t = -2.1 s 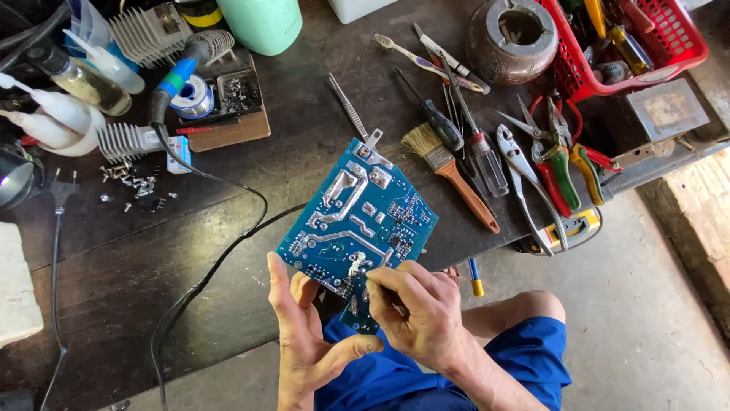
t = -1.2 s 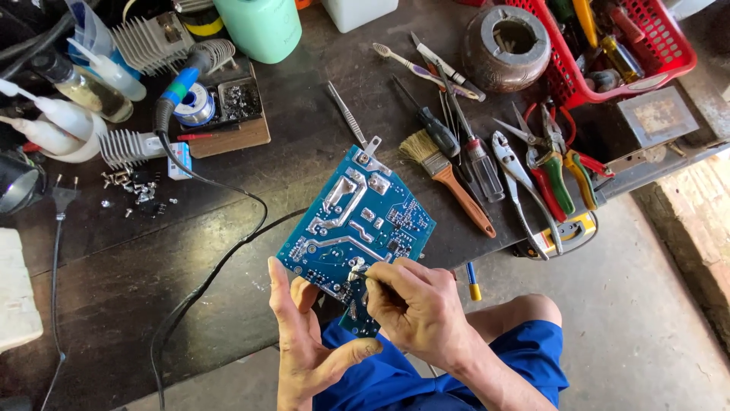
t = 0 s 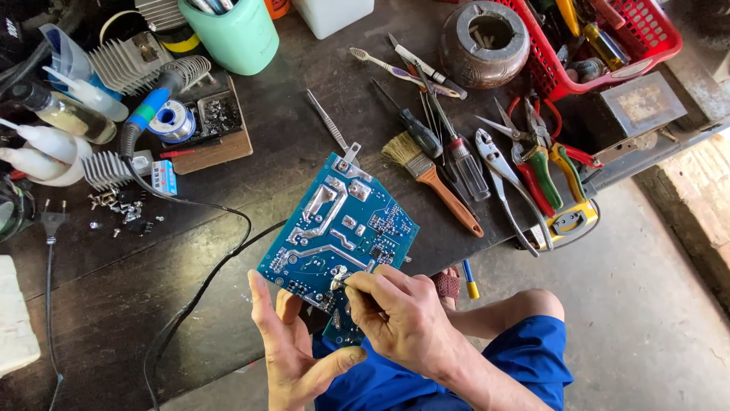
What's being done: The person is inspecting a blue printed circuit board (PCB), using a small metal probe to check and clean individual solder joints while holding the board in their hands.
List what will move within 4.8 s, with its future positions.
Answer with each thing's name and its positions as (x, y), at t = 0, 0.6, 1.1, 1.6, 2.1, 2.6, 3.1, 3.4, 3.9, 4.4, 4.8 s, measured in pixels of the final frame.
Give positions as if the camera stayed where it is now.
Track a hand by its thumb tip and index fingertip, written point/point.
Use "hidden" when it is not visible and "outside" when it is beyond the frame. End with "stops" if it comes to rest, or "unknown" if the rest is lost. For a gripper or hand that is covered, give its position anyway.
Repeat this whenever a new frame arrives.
blue printed circuit board: (339, 242) (324, 253) (312, 262) (299, 271) (298, 271) (296, 260) (295, 258) (292, 258) (291, 257) (288, 259) (301, 251)
small scraper blade with orange handle: (358, 289) (435, 294) (412, 233) (412, 86) (393, 70) stops
thin metal probe with dark handle: (428, 118) (428, 118) (428, 118) (434, 135) (441, 157) (331, 289) (325, 295) (319, 294) (312, 297) (324, 288) (342, 283)
left hand: (355, 348)/(253, 273) (336, 336)/(236, 293) unknown
right hand: (350, 290)/(348, 286) (414, 279)/(406, 277) (396, 219)/(401, 215) (430, 130)/(449, 130) (418, 150)/(426, 148) (322, 297)/(314, 284) (314, 299)/(316, 294) (303, 298)/(308, 296) (299, 301)/(303, 298) (308, 300)/(310, 282) (322, 288)/(339, 293)

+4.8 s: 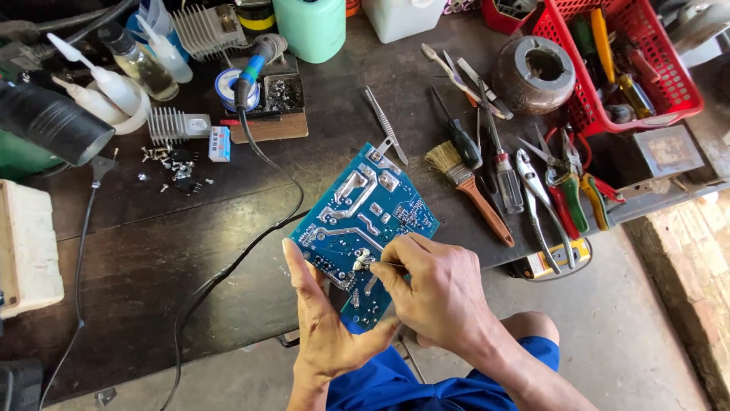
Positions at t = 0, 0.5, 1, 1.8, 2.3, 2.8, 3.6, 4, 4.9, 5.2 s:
thin metal probe with dark handle: (389, 265) (429, 308) (456, 328) (390, 271) (383, 268) (403, 271) (401, 274) (439, 310) (396, 254) (388, 251)
left hand: (396, 312)/(285, 247) (392, 310)/(286, 247) (389, 310)/(290, 238) (391, 306)/(292, 235) (393, 301)/(294, 238) (401, 303)/(301, 245) (403, 303)/(305, 246) (404, 305)/(312, 244) (371, 307)/(326, 223) (366, 306)/(332, 223)
right hand: (375, 264)/(392, 271) (403, 314)/(409, 321) (440, 326)/(437, 315) (380, 276)/(380, 270) (380, 269)/(381, 267) (383, 273)/(389, 269) (378, 269)/(397, 282) (407, 314)/(403, 314) (386, 255)/(390, 246) (381, 253)/(392, 249)

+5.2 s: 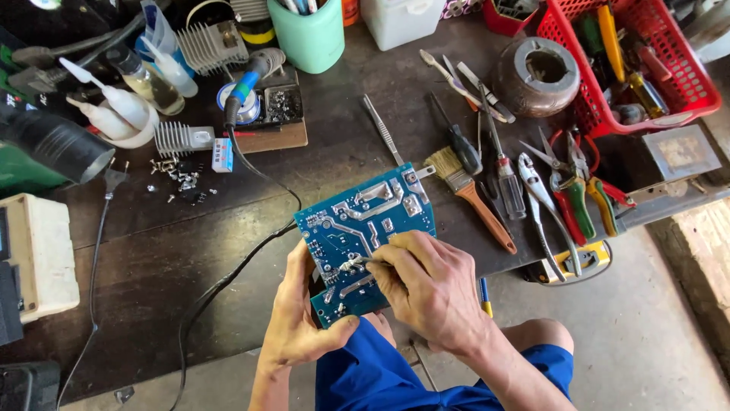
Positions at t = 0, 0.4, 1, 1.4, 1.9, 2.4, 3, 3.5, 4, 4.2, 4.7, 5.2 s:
blue printed circuit board: (365, 237) (363, 238) (365, 235) (367, 235) (368, 237) (366, 236) (368, 235) (362, 238) (361, 246) (364, 248) (364, 255) (362, 256)
thin metal probe with dark handle: (372, 260) (370, 271) (368, 268) (369, 268) (376, 267) (375, 271) (367, 271) (391, 271) (427, 292) (423, 288) (423, 276) (419, 271)
left hand: (353, 315)/(322, 231) (361, 313)/(322, 234) (364, 313)/(328, 242) (366, 311)/(332, 246) (368, 315)/(331, 241) (367, 316)/(329, 245) (374, 313)/(330, 266) (426, 312)/(391, 309) (376, 316)/(322, 224) (399, 309)/(323, 252) (418, 292)/(327, 273) (405, 282)/(336, 286)
right hand: (367, 262)/(378, 258) (371, 266)/(378, 271) (366, 270)/(371, 267) (367, 269)/(373, 267) (369, 265)/(371, 259) (368, 270)/(365, 266) (363, 269)/(367, 265) (395, 281)/(391, 260) (415, 294)/(421, 277) (417, 289)/(421, 281) (422, 288)/(427, 269) (420, 281)/(425, 261)

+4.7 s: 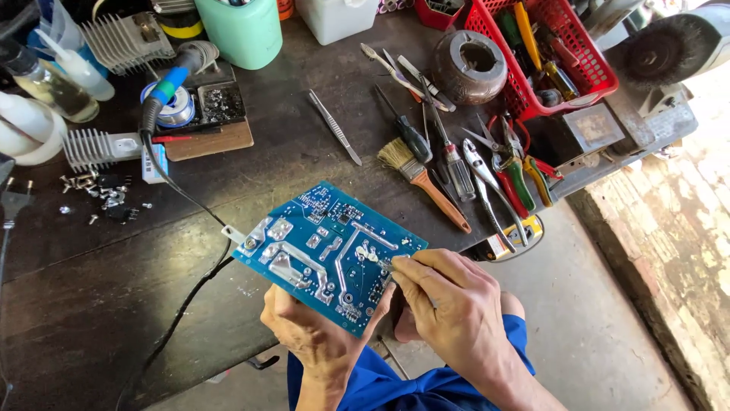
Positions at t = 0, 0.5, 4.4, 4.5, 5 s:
thin metal probe with dark handle: (394, 265) (389, 261) (407, 256) (408, 258) (402, 261)
left hand: (389, 283)/(295, 277) (375, 275)/(306, 289) (386, 344)/(294, 375) (386, 311)/(289, 330) (388, 293)/(291, 306)
right hand: (394, 277)/(396, 258) (391, 271)/(393, 250) (396, 258)/(414, 270) (399, 257)/(417, 271) (398, 271)/(402, 269)

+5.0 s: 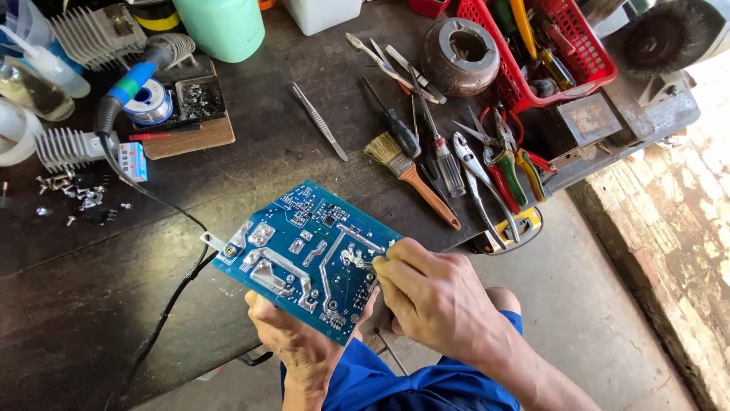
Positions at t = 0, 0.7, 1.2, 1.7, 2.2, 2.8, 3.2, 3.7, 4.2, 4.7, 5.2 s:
thin metal probe with dark handle: (381, 263) (373, 250) (373, 252) (376, 252) (376, 254) (374, 255) (374, 256) (373, 256) (372, 258) (369, 262) (365, 260)
left hand: (370, 294)/(261, 312) (366, 288)/(276, 292) (359, 284)/(268, 294) (350, 283)/(261, 301) (356, 293)/(264, 311) (359, 300)/(272, 320) (347, 291)/(263, 309) (354, 295)/(260, 315) (353, 293)/(257, 314) (358, 291)/(255, 309) (352, 284)/(252, 315)
right hand: (377, 273)/(381, 270) (387, 266)/(373, 265) (387, 265)/(377, 263) (382, 300)/(394, 284) (388, 277)/(378, 270) (364, 323)/(374, 270) (375, 290)/(375, 269) (362, 322)/(373, 271) (380, 289)/(371, 270) (344, 336)/(368, 272) (373, 279)/(368, 266)

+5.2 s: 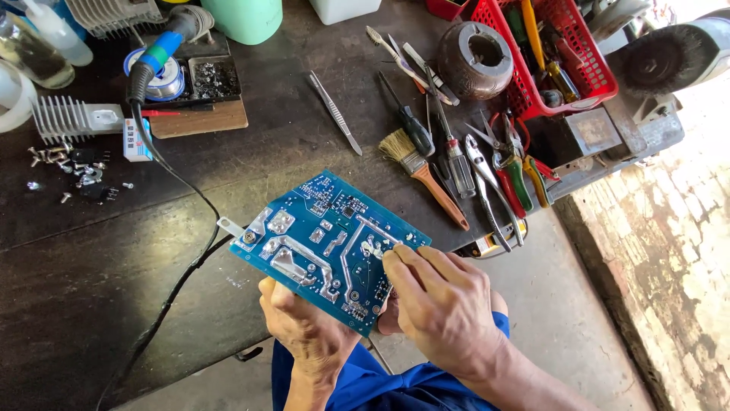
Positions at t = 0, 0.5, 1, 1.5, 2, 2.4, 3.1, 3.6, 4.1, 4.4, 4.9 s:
blue printed circuit board: (328, 249) (330, 247) (340, 234) (337, 231) (340, 231) stops
thin metal probe with dark handle: (388, 252) (384, 250) (415, 272) (375, 272) (384, 263) (403, 273) (488, 295) (437, 295) (367, 282) (420, 313) (412, 325)
left hand: (367, 278)/(282, 302) (360, 279)/(296, 278) (354, 307)/(306, 209) (354, 304)/(303, 208) (347, 302)/(310, 214) (338, 304)/(288, 210) (410, 337)/(389, 324) (364, 305)/(355, 263) (388, 327)/(358, 293) (377, 322)/(364, 292) (330, 347)/(313, 340)
right hand: (395, 272)/(390, 259) (361, 280)/(388, 258) (397, 281)/(396, 257) (371, 269)/(364, 268) (365, 263)/(366, 259) (375, 288)/(370, 278) (469, 298)/(456, 302) (414, 295)/(406, 284) (368, 270)/(380, 281) (404, 309)/(409, 315) (388, 319)/(385, 312)

